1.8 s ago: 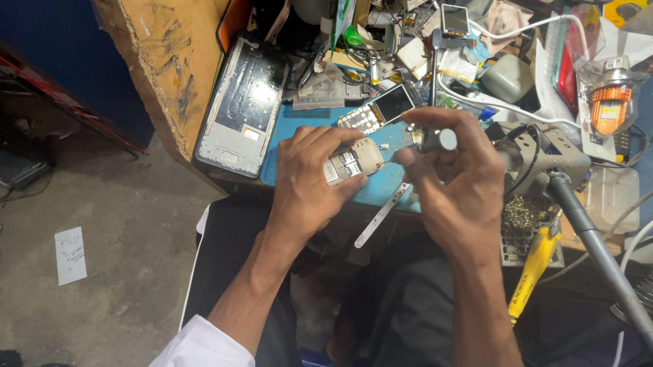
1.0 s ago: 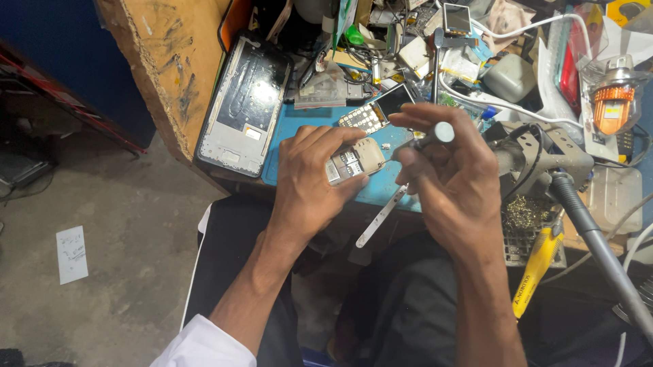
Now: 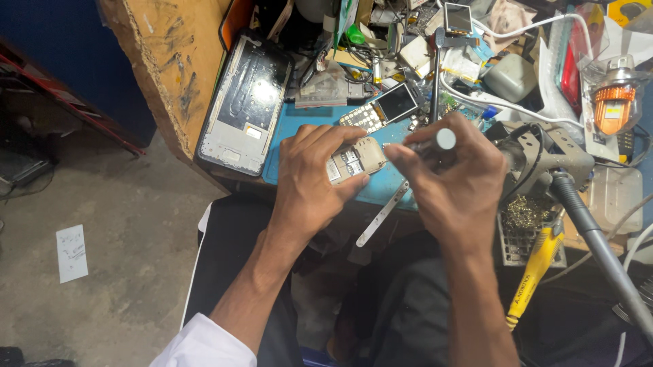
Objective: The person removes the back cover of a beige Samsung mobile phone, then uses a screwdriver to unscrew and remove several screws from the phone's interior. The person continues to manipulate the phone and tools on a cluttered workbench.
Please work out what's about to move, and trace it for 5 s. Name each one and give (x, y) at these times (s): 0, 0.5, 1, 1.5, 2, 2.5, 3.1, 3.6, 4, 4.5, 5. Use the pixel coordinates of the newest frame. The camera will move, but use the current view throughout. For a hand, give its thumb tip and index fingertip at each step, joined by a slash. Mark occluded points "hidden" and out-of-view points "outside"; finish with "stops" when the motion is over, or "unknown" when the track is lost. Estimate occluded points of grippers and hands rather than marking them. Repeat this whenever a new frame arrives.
dark screwdriver with silver cap: (424, 148) (439, 136) (439, 134) (432, 128) (428, 127) (417, 121) (410, 119) (409, 116) (413, 118) (413, 115) (415, 113)
right hand: (387, 143)/(410, 136) (414, 142)/(429, 128) (410, 135)/(427, 124) (409, 134)/(424, 119) (406, 134)/(418, 117) (395, 131)/(412, 115) (402, 136)/(400, 113) (393, 131)/(399, 113) (390, 119)/(393, 103) (391, 111)/(408, 112) (391, 118)/(410, 86)

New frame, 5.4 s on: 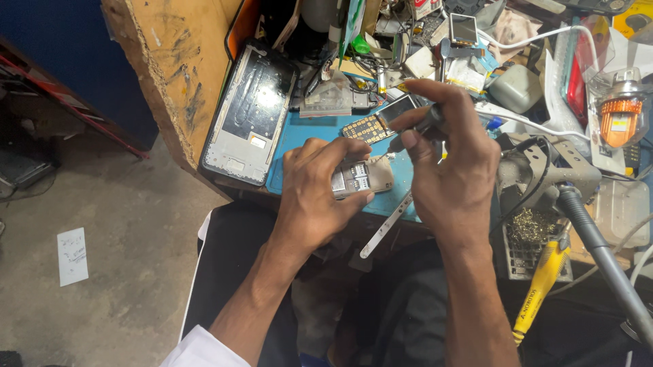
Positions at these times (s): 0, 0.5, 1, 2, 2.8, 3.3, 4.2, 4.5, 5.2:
dark screwdriver with silver cap: (420, 127) (423, 126) (410, 119) (421, 128) (412, 122) (430, 128) (421, 123) stops
left hand: (372, 198)/(367, 152) (373, 199)/(368, 151) (375, 199)/(368, 152) (374, 199)/(368, 150) (398, 153)/(401, 101) (405, 153)/(410, 99) (413, 151)/(404, 110) (406, 150)/(401, 102) (406, 153)/(399, 105)
right hand: (405, 134)/(412, 84) (404, 129)/(420, 77) (398, 126)/(402, 117) (383, 129)/(396, 118) (390, 139)/(404, 102) (403, 124)/(419, 102) (387, 128)/(412, 101) (393, 125)/(409, 103) (400, 138)/(406, 110)

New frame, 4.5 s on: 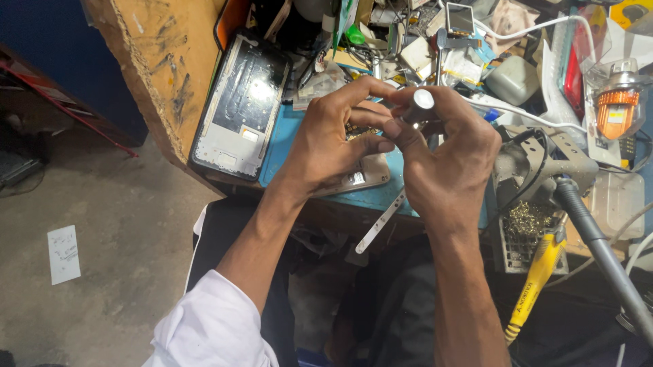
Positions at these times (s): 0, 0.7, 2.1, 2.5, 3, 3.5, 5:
left hand: (401, 143)/(396, 94) (401, 147)/(393, 97) (403, 148)/(398, 96) (397, 154)/(390, 120) (397, 155)/(387, 99) (399, 152)/(389, 99) (403, 153)/(393, 91)
right hand: (387, 118)/(404, 95) (394, 130)/(400, 102) (388, 133)/(396, 113) (385, 126)/(396, 113) (396, 131)/(394, 102) (394, 124)/(400, 101) (392, 128)/(396, 107)

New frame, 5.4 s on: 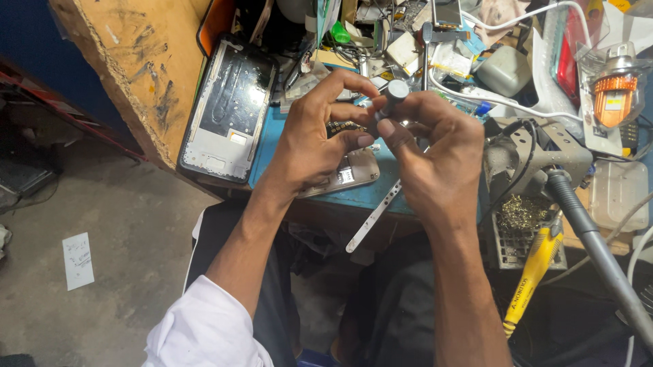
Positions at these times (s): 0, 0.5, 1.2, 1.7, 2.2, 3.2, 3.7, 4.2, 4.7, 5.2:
beige mobile phone: (342, 174) (342, 175) (343, 175) (343, 174) (336, 170) (345, 170) (354, 169) stops
dark screwdriver with silver cap: (388, 107) (385, 110) (392, 110) (388, 113) (397, 118) (444, 115) (460, 133) (439, 147) stops
left hand: (381, 143)/(370, 94) (388, 145)/(376, 88) (393, 149)/(372, 93) (390, 147)/(368, 84) (351, 93)/(341, 68) (348, 191)/(338, 139) (357, 191)/(349, 139) stops
right hand: (381, 123)/(388, 111) (369, 123)/(378, 109) (371, 122)/(396, 123) (368, 121)/(391, 119) (370, 121)/(377, 111) (424, 99)/(429, 100) (436, 129)/(439, 124) (422, 148)/(421, 140) stops

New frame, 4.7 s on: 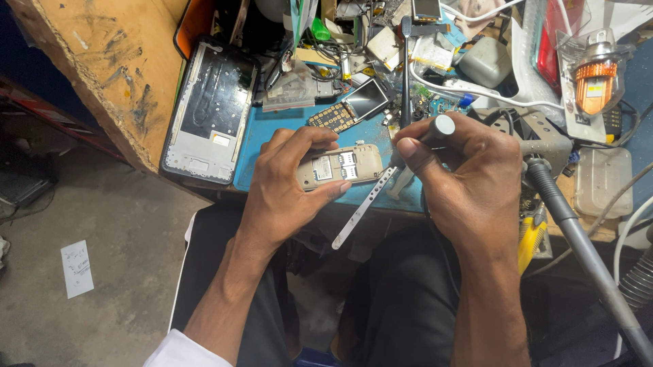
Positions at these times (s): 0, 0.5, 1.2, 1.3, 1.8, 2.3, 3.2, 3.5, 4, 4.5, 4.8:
beige mobile phone: (340, 167) (340, 167) (340, 167) (340, 167) (340, 167) (341, 168) (357, 155) stops
dark screwdriver with silver cap: (421, 141) (419, 144) (421, 144) (421, 144) (421, 144) (417, 144) (417, 137) (417, 131) (413, 138) (408, 140) (413, 143)
left hand: (348, 187)/(334, 140) (346, 186)/(335, 140) (347, 186)/(334, 142) (346, 186)/(335, 142) (346, 185)/(335, 141) (347, 185)/(336, 141) (404, 178)/(401, 108) (405, 168)/(401, 109) (400, 165)/(393, 107) (404, 168)/(395, 105) (406, 171)/(394, 100)
right hand: (400, 142)/(402, 133) (398, 144)/(401, 137) (399, 144)/(403, 136) (399, 144)/(403, 136) (398, 144)/(401, 135) (397, 147)/(400, 137) (389, 143)/(397, 124) (392, 136)/(399, 118) (392, 146)/(403, 135) (386, 148)/(406, 137) (390, 151)/(397, 140)

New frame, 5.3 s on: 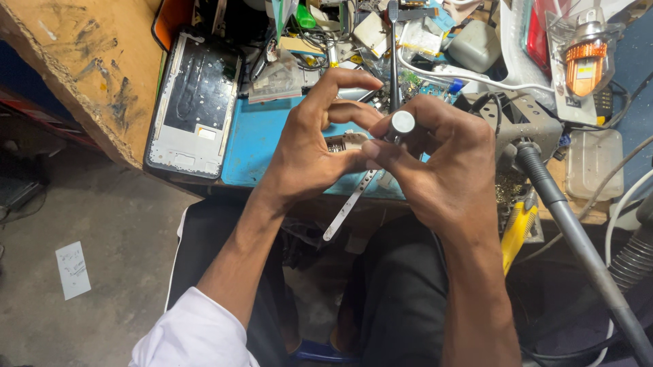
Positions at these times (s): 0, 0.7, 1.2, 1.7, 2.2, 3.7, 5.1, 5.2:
beige mobile phone: (340, 145) (338, 145) (337, 144) (337, 144) (335, 145) (335, 147) (317, 157) (317, 157)
dark screwdriver with silver cap: (393, 134) (381, 125) (387, 128) (387, 129) (384, 127) (389, 131) (384, 128) (382, 130)
left hand: (388, 164)/(375, 88) (386, 161)/(373, 88) (387, 161)/(375, 88) (385, 160)/(374, 90) (386, 160)/(371, 91) (381, 153)/(380, 104) (284, 121)/(286, 111) (278, 121)/(280, 113)
right hand: (368, 143)/(380, 135) (377, 146)/(379, 129) (373, 139)/(375, 126) (374, 139)/(376, 127) (370, 143)/(370, 127) (363, 137)/(392, 135) (360, 132)/(361, 120) (355, 134)/(356, 124)

